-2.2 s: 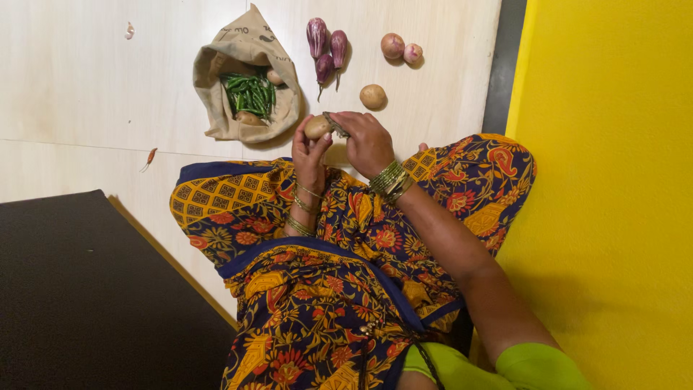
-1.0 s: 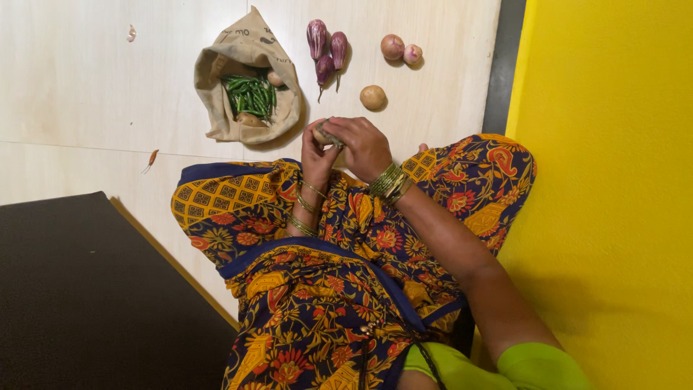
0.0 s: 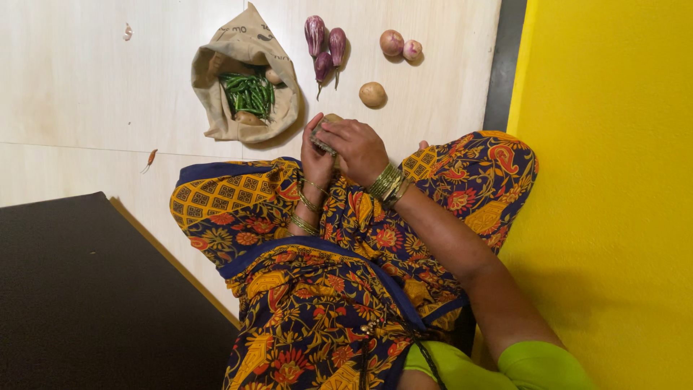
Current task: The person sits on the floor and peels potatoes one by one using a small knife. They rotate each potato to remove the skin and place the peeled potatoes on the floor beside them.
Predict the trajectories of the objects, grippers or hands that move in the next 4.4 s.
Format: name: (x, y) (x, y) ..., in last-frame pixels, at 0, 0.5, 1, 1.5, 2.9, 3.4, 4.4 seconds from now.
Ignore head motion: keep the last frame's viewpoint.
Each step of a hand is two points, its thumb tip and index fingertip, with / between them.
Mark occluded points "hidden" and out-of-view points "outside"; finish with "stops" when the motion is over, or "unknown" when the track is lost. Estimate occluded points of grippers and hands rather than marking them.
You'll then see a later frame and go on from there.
small grey peeling tool: (322, 140) (333, 131) (335, 125) (330, 134) (335, 127) stops
right hand: (338, 148)/(320, 133) (349, 136)/(330, 120) (350, 132)/(334, 114) (346, 141)/(328, 124) (349, 133)/(334, 116) stops

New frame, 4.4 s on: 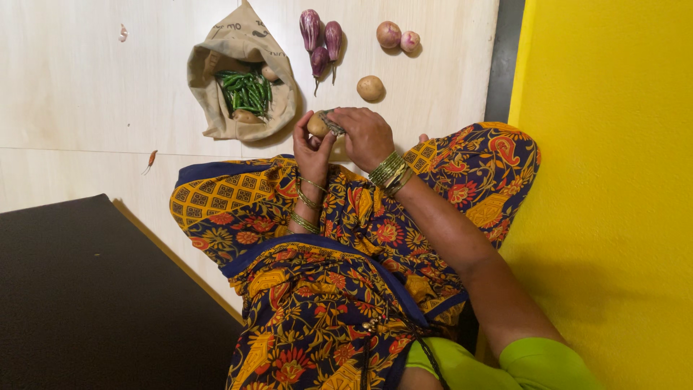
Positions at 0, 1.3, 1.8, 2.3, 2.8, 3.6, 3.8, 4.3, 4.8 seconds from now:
left hand: (334, 134)/(312, 112) (342, 138)/(324, 115) (334, 136)/(314, 114) (339, 142)/(329, 118) (342, 140)/(329, 119) (338, 136)/(320, 114) (337, 138)/(320, 115) (340, 137)/(321, 113) (328, 136)/(312, 113)

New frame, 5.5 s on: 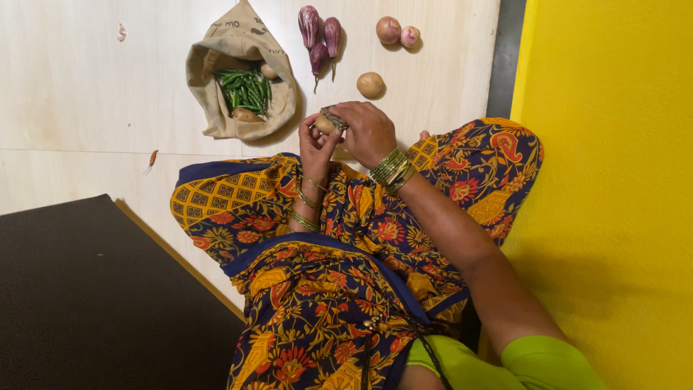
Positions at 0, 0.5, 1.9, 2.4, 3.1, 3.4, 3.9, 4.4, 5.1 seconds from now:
light brown potato: (326, 124) hidden (333, 124) (326, 129) (328, 126) (311, 120) (326, 125) (311, 117) (318, 115)
small grey peeling tool: (335, 118) (327, 128) (337, 111) (330, 121) (331, 115) (333, 116) (333, 115) (329, 125) (325, 129)
left hand: (338, 131)/(321, 115) (335, 137)/(322, 115) (347, 135)/(325, 110) (340, 136)/(321, 112) (318, 129)/(329, 111) (294, 126)/(320, 114) (315, 128)/(325, 107) (313, 125)/(308, 112) (321, 127)/(318, 111)
right hand: (348, 124)/(334, 109) (340, 132)/(326, 117) (354, 120)/(337, 104) (345, 125)/(330, 111) (353, 124)/(328, 103) (351, 127)/(328, 109) (349, 127)/(326, 101) (343, 133)/(327, 113) (343, 133)/(320, 115)

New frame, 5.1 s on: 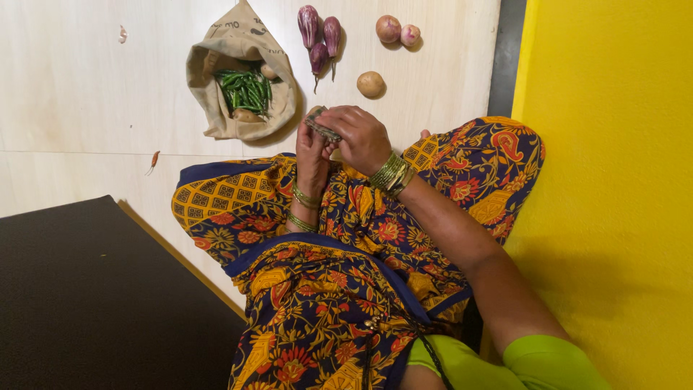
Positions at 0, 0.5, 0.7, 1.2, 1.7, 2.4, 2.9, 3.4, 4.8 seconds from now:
light brown potato: (317, 115) (316, 116) (309, 116) (331, 124) (314, 114) (320, 121) (317, 120) (314, 120) (322, 121)
small grey peeling tool: (324, 129) (326, 128) (325, 132) (336, 114) (328, 124) (331, 123) (331, 122) stops
left hand: (321, 127)/(318, 111) (316, 127)/(318, 113) (306, 124)/(310, 115) (333, 133)/(330, 112) (322, 128)/(309, 106) (334, 135)/(313, 109) (331, 132)/(309, 109) (328, 129)/(305, 109) (336, 132)/(315, 111)
right hand: (342, 133)/(319, 115) (344, 129)/(321, 115) (342, 133)/(318, 120) (352, 123)/(331, 103) (345, 132)/(326, 116) (346, 130)/(328, 113) (346, 130)/(329, 114) (347, 128)/(329, 108) (350, 126)/(333, 110)

